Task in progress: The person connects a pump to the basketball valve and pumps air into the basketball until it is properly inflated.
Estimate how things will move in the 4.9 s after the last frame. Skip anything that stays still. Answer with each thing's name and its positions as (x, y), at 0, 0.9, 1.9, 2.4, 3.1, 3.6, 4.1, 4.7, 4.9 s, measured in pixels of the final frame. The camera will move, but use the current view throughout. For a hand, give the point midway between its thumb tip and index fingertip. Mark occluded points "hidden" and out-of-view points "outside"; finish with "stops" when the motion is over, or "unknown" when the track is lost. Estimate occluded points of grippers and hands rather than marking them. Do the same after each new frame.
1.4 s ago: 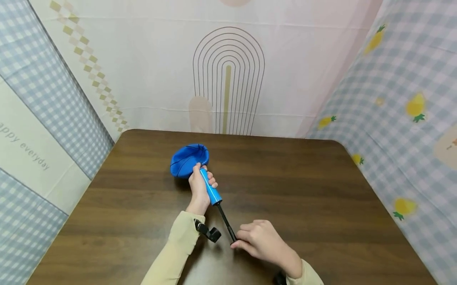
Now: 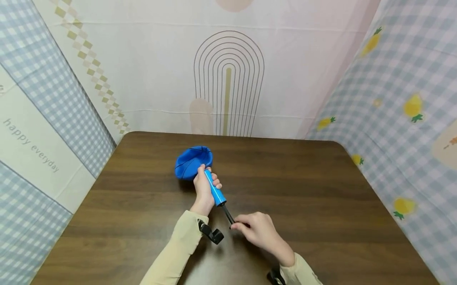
left hand: (209, 167) (200, 169) (203, 168) (212, 174) (208, 171) (210, 172) (203, 169) stops
right hand: (234, 227) (237, 237) (238, 239) (235, 226) (241, 245) (232, 219) (235, 239) (230, 221) (227, 220)

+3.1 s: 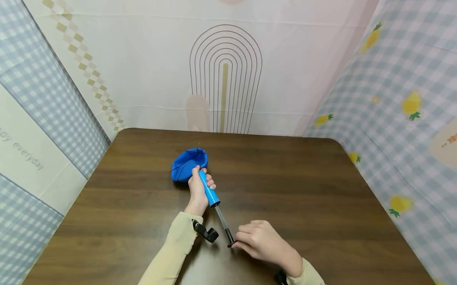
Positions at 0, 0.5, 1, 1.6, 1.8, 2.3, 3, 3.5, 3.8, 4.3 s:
blue hand pump with black plunger: (214, 201) (215, 197) (210, 198) (208, 194) (207, 193) (209, 197) (212, 194) (209, 194) (211, 190) (209, 190)
left hand: (204, 169) (207, 170) (199, 167) (199, 167) (200, 167) (197, 166) (205, 167) (198, 164) (201, 164) (198, 161)
right hand: (236, 244) (228, 218) (231, 238) (226, 220) (223, 219) (235, 241) (228, 220) (237, 235) (228, 217) (229, 222)

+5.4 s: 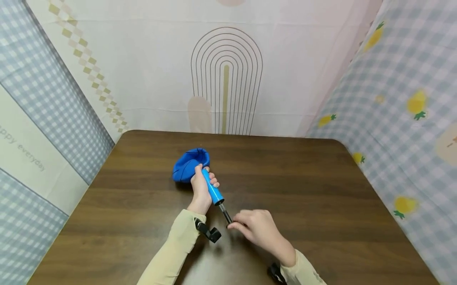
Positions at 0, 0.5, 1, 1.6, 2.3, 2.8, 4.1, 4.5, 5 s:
deflated blue basketball: (191, 165) (188, 166) (191, 167) (183, 168) (182, 166) (183, 169) (187, 170) (185, 165) (176, 167)
left hand: (207, 167) (205, 169) (206, 168) (201, 167) (198, 163) (201, 166) (202, 168) (201, 165) (195, 165)
right hand: (234, 228) (234, 230) (228, 216) (239, 220) (236, 216) (237, 210) (232, 212) (232, 212) (243, 224)

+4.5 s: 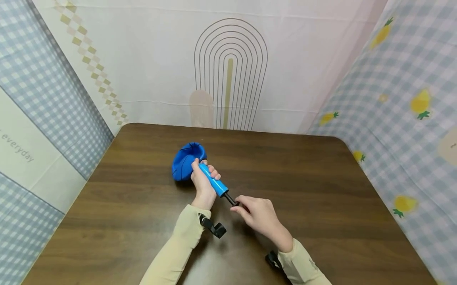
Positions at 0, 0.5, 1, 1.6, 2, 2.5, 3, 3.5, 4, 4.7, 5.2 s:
deflated blue basketball: (188, 161) (178, 162) (185, 162) (181, 162) (183, 163) (179, 159) (187, 162) (182, 161) (179, 164) (182, 164) (186, 167)
right hand: (235, 209) (246, 221) (230, 205) (246, 223) (230, 201) (238, 216) (234, 205) (236, 213) (238, 214) (241, 219) (239, 210)

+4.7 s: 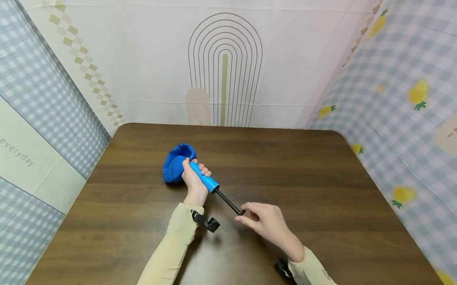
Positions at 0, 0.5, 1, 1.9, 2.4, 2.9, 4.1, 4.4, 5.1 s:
left hand: (195, 159) (200, 162) (201, 161) (204, 163) (197, 159) (204, 164) stops
right hand: (239, 216) (237, 208) (232, 212) (230, 207) (241, 228) (231, 208) (227, 206) (228, 210) (232, 214)

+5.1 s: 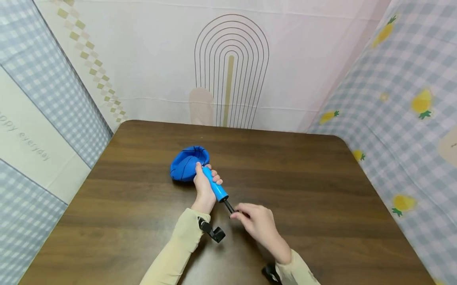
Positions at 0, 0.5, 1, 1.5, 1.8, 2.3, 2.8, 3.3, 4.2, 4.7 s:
deflated blue basketball: (189, 163) (188, 163) (192, 162) (188, 160) (186, 160) (191, 163) (189, 160) (191, 160) (188, 164) (178, 164)
left hand: (206, 164) (200, 160) (206, 162) (199, 158) (201, 160) (204, 162) (204, 159) (200, 158) (201, 163) (195, 159)
right hand: (234, 217) (232, 224) (234, 217) (231, 223) (235, 235) (225, 212) (238, 228) (229, 212) (226, 212) (242, 216)

